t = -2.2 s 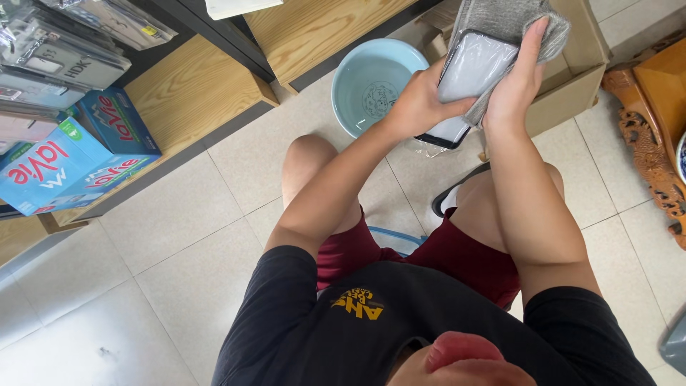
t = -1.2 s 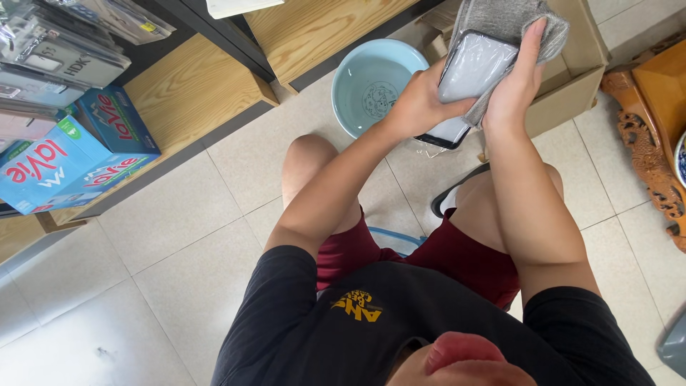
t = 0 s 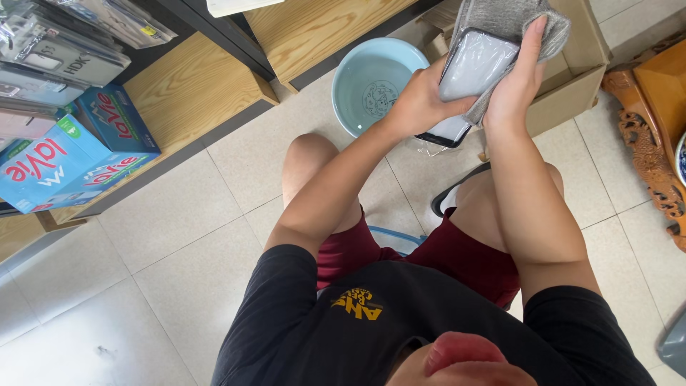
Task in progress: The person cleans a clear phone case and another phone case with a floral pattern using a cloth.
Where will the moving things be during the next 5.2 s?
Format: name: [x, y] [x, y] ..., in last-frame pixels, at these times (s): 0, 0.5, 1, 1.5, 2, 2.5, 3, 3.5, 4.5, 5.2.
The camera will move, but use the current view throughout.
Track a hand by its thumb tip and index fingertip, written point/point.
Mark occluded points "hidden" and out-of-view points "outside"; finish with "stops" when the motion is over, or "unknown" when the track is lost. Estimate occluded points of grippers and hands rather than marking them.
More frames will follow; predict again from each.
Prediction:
sunflower phone case in clear plastic sleeve: [464, 87] [464, 87] [464, 87] [464, 86] [456, 80] [395, 39] [407, 51] [442, 79] [427, 98] [428, 103]
gray cleaning cloth: [512, 26] [512, 25] [512, 25] [511, 25] [496, 25] [439, 75] [440, 85] [486, 54] [486, 72] [483, 68]
left hand: [476, 101]/[469, 65] [476, 100]/[469, 67] [475, 100]/[468, 65] [474, 100]/[467, 66] [471, 82]/[462, 57] [403, 18]/[389, 11] [419, 27]/[410, 23] [461, 76]/[445, 52] [441, 99]/[394, 88] [444, 71]/[443, 61]
right hand: [544, 26]/[534, 9] [542, 25]/[530, 9] [543, 25]/[530, 10] [542, 25]/[529, 7] [513, 37]/[505, 31] [437, 70]/[419, 61] [448, 62]/[411, 51] [485, 57]/[463, 34] [466, 54]/[469, 70] [449, 74]/[461, 59]

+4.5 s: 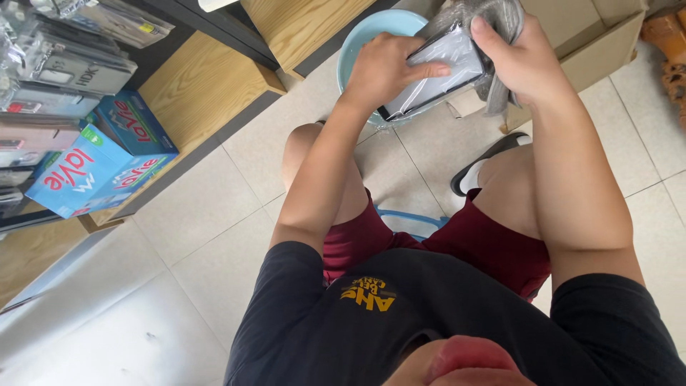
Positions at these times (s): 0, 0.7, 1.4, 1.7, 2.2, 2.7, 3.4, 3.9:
sunflower phone case in clear plastic sleeve: [434, 73] [435, 78] [435, 85] [433, 88] [416, 66] [422, 72] [426, 72] [415, 94]
gray cleaning cloth: [498, 38] [495, 34] [487, 38] [488, 38] [495, 38] [500, 36] [508, 41] [480, 54]
left hand: [450, 73]/[398, 65] [449, 41]/[447, 30] [455, 35]/[447, 35] [451, 31]/[445, 43] [404, 9]/[405, 12] [405, 7]/[406, 15] [440, 32]/[428, 41] [451, 75]/[429, 63]
right hand: [475, 19]/[480, 37] [457, 44]/[470, 26] [448, 58]/[460, 32] [450, 54]/[462, 29] [463, 37]/[471, 41] [473, 36]/[488, 25] [481, 43]/[491, 33] [447, 71]/[459, 69]

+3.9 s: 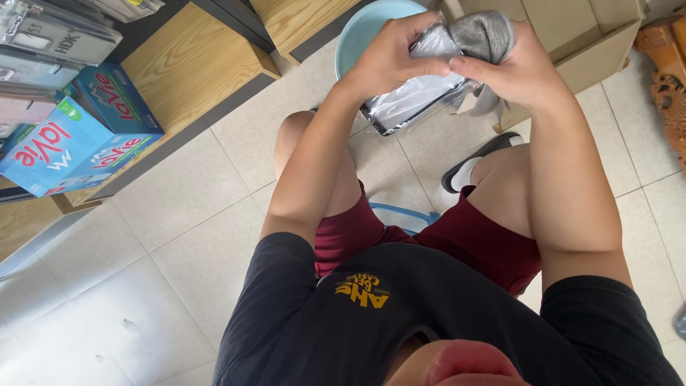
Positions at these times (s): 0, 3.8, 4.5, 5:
sunflower phone case in clear plastic sleeve: [416, 84] hidden [491, 102] [473, 40]
gray cleaning cloth: [485, 45] [414, 48] [556, 70] [514, 61]
left hand: [454, 66]/[432, 52] [449, 12]/[452, 6] [504, 84]/[547, 69] [475, 46]/[507, 35]
right hand: [449, 62]/[462, 60] [412, 69]/[421, 8] [616, 19]/outside unknown

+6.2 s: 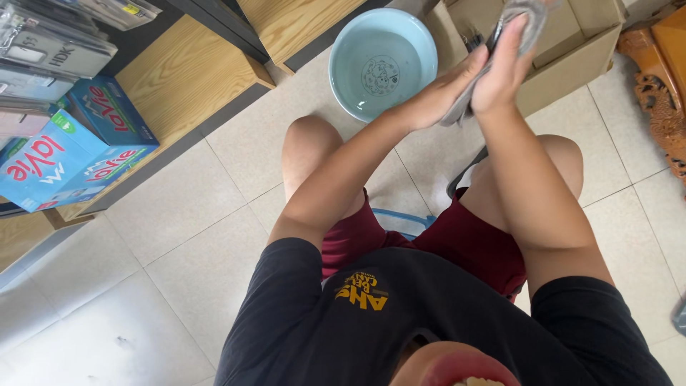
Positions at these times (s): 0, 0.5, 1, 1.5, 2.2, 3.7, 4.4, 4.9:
sunflower phone case in clear plastic sleeve: [488, 51] [444, 28] [434, 29] [455, 34] [418, 19] [467, 60] [484, 72] [496, 81]
gray cleaning cloth: [495, 54] [527, 40] [448, 54] [467, 58] [483, 45] [525, 52] [451, 66] [551, 45]
left hand: [481, 55]/[499, 36] [431, 12]/[434, 9] [440, 10]/[449, 15] [463, 34]/[456, 45] outside [469, 23]/[493, 32] [445, 40]/[466, 46] [507, 70]/[518, 66]
right hand: [524, 24]/outside outside [441, 53]/[450, 1] [483, 27]/outside [512, 13]/[499, 13] [590, 5]/outside [456, 52]/outside [602, 10]/[583, 1]

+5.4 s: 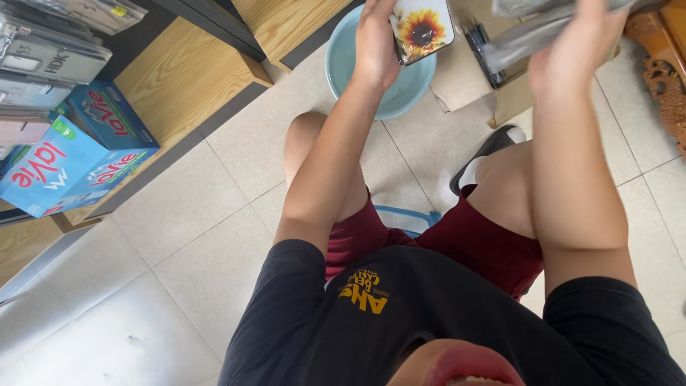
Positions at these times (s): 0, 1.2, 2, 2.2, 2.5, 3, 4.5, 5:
sunflower phone case in clear plastic sleeve: [420, 16] [431, 24] [442, 33] [404, 21] [440, 29] [479, 58] [435, 70] [419, 35]
gray cleaning cloth: hidden [461, 45] [523, 39] [477, 36] [462, 51] [539, 46] [480, 8] [440, 49]
left hand: outside [455, 53]/[446, 48] [449, 27]/[432, 30] outside [445, 4]/outside [486, 43]/[483, 22] [444, 40]/[453, 32] [445, 56]/[458, 35]

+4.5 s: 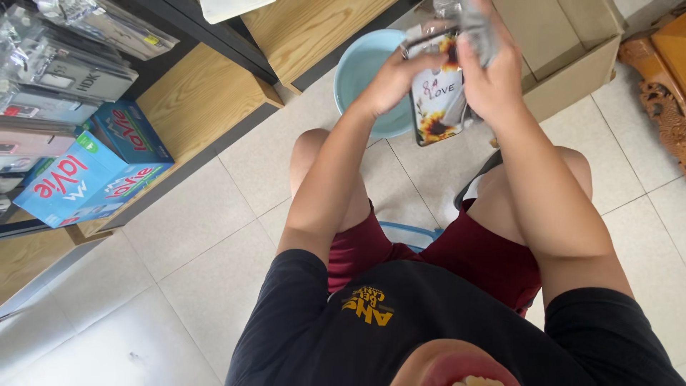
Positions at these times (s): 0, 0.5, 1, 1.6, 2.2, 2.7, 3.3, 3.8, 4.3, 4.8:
sunflower phone case in clear plastic sleeve: [437, 88] [422, 57] [407, 25] [417, 68] [426, 30] [428, 38] [421, 59] [416, 45] [435, 52] [423, 61]
gray cleaning cloth: [477, 32] [441, 68] [489, 43] [452, 66] [404, 88] [461, 61] [464, 65] [483, 63] [480, 72] [483, 73]
left hand: [445, 61]/[453, 54] [446, 76]/[458, 57] [412, 35]/[420, 9] [450, 83]/[456, 63] [428, 30]/[430, 19] [431, 46]/[436, 15] [461, 81]/[468, 67] [432, 25]/[425, 1] [417, 24]/[422, 10] [433, 34]/[448, 35]
right hand: [472, 30]/[471, 28] [429, 69]/[433, 23] [544, 19]/[520, 11] [445, 56]/[437, 26] [392, 123]/[370, 105] [456, 64]/[471, 24] [458, 38]/[440, 26] [509, 8]/[513, 5] [449, 50]/[460, 47] [475, 32]/[492, 45]

